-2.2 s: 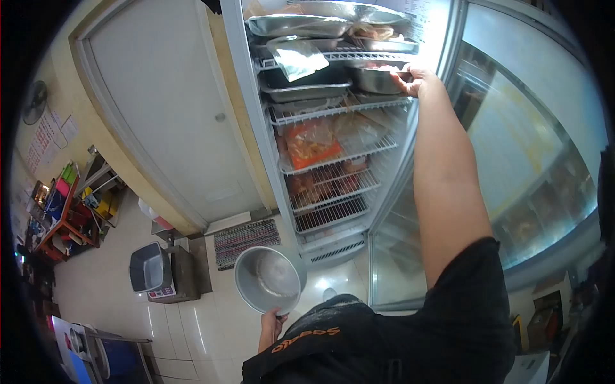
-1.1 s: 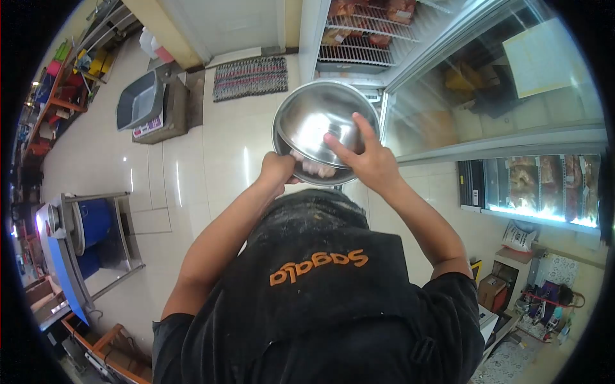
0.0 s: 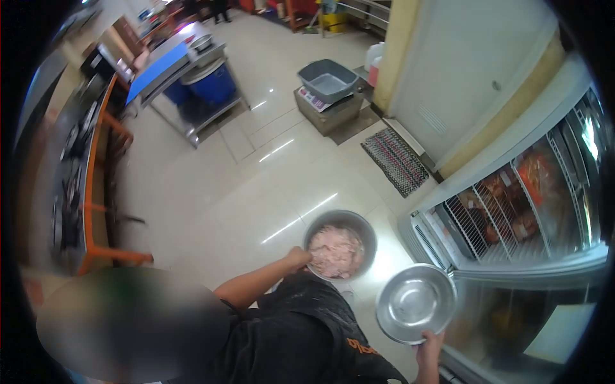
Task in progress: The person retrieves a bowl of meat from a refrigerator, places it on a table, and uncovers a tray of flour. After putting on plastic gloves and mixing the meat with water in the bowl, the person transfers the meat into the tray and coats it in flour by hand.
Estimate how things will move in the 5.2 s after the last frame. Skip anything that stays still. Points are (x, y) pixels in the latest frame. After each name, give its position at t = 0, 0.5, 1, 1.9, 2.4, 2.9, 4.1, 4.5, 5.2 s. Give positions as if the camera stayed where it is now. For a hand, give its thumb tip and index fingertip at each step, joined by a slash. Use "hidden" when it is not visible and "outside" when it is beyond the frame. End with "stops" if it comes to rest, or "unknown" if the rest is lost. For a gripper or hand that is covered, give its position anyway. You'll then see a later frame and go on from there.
shiny steel bowl: (416, 303) (362, 279) (363, 249) outside (448, 377) outside (454, 289) (414, 275) (231, 133)
deep gray pot: (340, 246) (250, 276) (238, 260) (373, 264) (411, 271) (470, 314) (325, 360) (275, 337) (160, 213)
pile of raw meat: (335, 252) (257, 282) (241, 262) (367, 264) (406, 272) (466, 315) (329, 360) (281, 340) (165, 213)
glass refrigerator door: (524, 326) (511, 319) (502, 243) (524, 198) (524, 198) (524, 198) (524, 198) (524, 198) hidden
left hand: (312, 259)/(312, 260) (250, 302)/(251, 300) (234, 274)/(236, 275) (341, 265)/(348, 266) (386, 277)/(386, 277) (452, 310)/(452, 310) (333, 370)/(333, 366) (285, 357)/(286, 355) (170, 233)/(172, 232)
right hand: (426, 332)/(438, 316) (394, 298)/(400, 267) (395, 262)/(391, 261) outside outside/(433, 383) outside (457, 305)/(454, 303) (422, 288)/(419, 288) (232, 137)/(236, 140)

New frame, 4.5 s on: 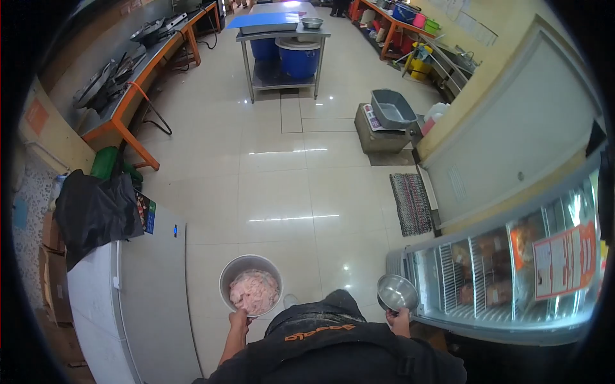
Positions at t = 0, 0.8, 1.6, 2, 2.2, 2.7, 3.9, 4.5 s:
shiny steel bowl: (397, 294) (310, 110) (271, 28) (264, 5) (264, 4) (273, 11) (286, 4) (286, 4)
deep gray pot: (251, 285) (220, 131) (187, 73) (177, 56) (183, 40) (217, 11) (265, 3) (266, 2)
pile of raw meat: (254, 292) (223, 130) (189, 72) (179, 56) (185, 40) (218, 11) (264, 2) (264, 2)
blue plastic board: (263, 19) (263, 19) (263, 19) (263, 19) (263, 19) (263, 19) (263, 19) (263, 6)
left hand: (246, 312)/(246, 311) (217, 140)/(218, 142) (186, 78)/(186, 78) (177, 58)/(178, 60) (181, 42)/(180, 44) (212, 14)/(212, 14) outside/(258, 2) (238, 1)/(238, 5)
right hand: (401, 307)/(396, 307) (312, 108)/(311, 113) (264, 22)/(265, 24) (251, 3)/(254, 5) (252, 2)/(255, 3) (266, 8)/(267, 10) (233, 13)/(235, 16) (250, 11)/(247, 13)

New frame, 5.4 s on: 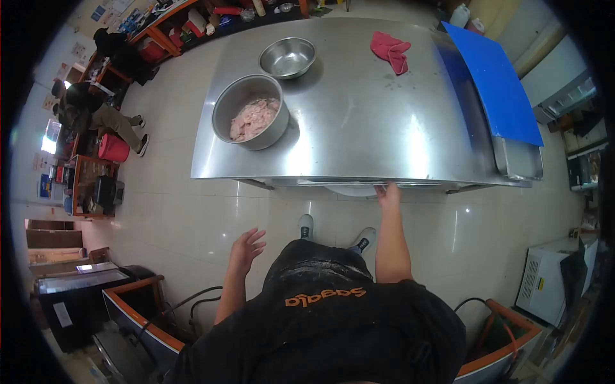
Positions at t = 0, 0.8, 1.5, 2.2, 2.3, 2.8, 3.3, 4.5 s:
metal tray of flour: (360, 182) (374, 248) (423, 258) (448, 193) (440, 177) (397, 129) (505, 263) (505, 263)
left hand: (249, 234)/(257, 230) (244, 199)/(249, 197) (330, 233)/(330, 214) (397, 198)/(382, 169) (381, 177)/(363, 153) (317, 113)/(308, 91) (367, 119)/(368, 115) (533, 308)/(535, 311)
right hand: (386, 178)/(384, 176) (376, 290)/(383, 282) (415, 315)/(434, 305) (494, 246)/(495, 231) (482, 235)/(482, 221) (431, 177)/(427, 176) (417, 186)/(416, 187) (563, 287)/(569, 267)

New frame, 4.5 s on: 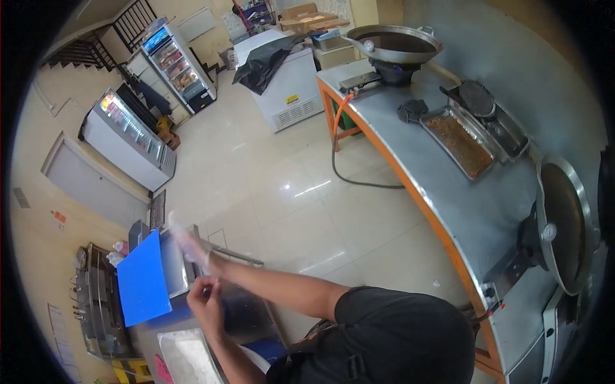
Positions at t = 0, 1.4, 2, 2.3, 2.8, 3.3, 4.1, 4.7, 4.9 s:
left hand: (217, 285)/(216, 285) (365, 46)/(360, 38) (371, 45)/(364, 38) (345, 63)/(343, 62) (382, 93)/(383, 99) (397, 103)/(397, 108) (345, 89)/(350, 93) stops
right hand: (186, 232)/(173, 228) (407, 96)/(401, 96) (415, 104)/(410, 103) (417, 107)/(412, 105) (425, 145)/(424, 137) (430, 190)/(435, 179) (429, 145)/(433, 142) (422, 169)/(430, 166) unknown

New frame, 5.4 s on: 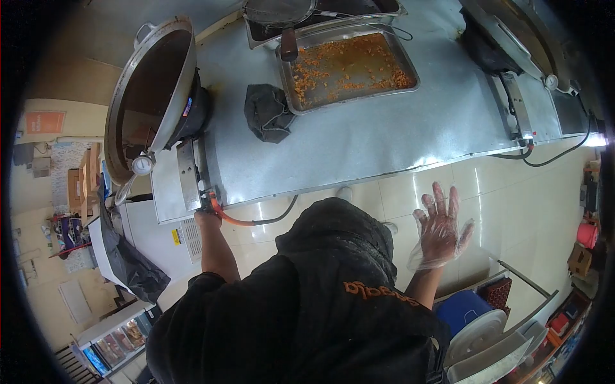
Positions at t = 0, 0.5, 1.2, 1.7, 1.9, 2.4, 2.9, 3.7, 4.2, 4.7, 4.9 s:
left hand: (200, 208)/(205, 202) (200, 205)/(206, 200) (230, 174)/(234, 170) (429, 195)/(425, 196) (444, 223)/(439, 225) (508, 270)/(506, 267) (531, 355)/(532, 355) (518, 357)/(517, 358) (510, 363)/(509, 363) (507, 366)/(504, 367) (507, 370)/(501, 371)

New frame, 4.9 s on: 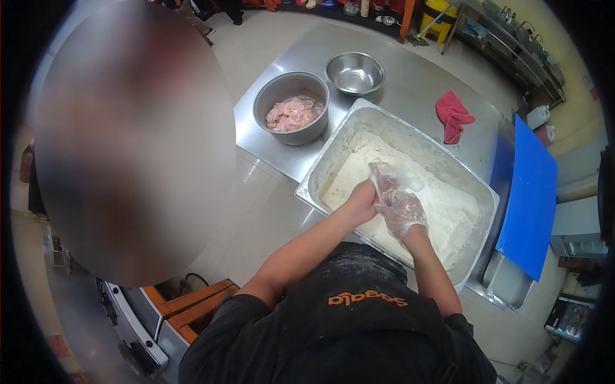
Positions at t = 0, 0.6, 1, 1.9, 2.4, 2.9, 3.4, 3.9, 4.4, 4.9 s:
left hand: (387, 173)/(398, 177) (400, 207)/(400, 201) (403, 174)/(407, 182) (393, 189)/(393, 172) (352, 199)/(350, 186) (360, 202)/(360, 187) (376, 204)/(372, 189) (381, 206)/(375, 192) (382, 195)/(375, 185) (336, 122)/(330, 115)
right hand: (380, 208)/(387, 207) (398, 198)/(402, 197) (395, 205)/(404, 200) (440, 211)/(458, 205) (426, 197)/(433, 187) (424, 252)/(424, 251) (446, 224)/(467, 218) (378, 206)/(388, 181) (386, 201)/(382, 184) (398, 155)/(405, 162)

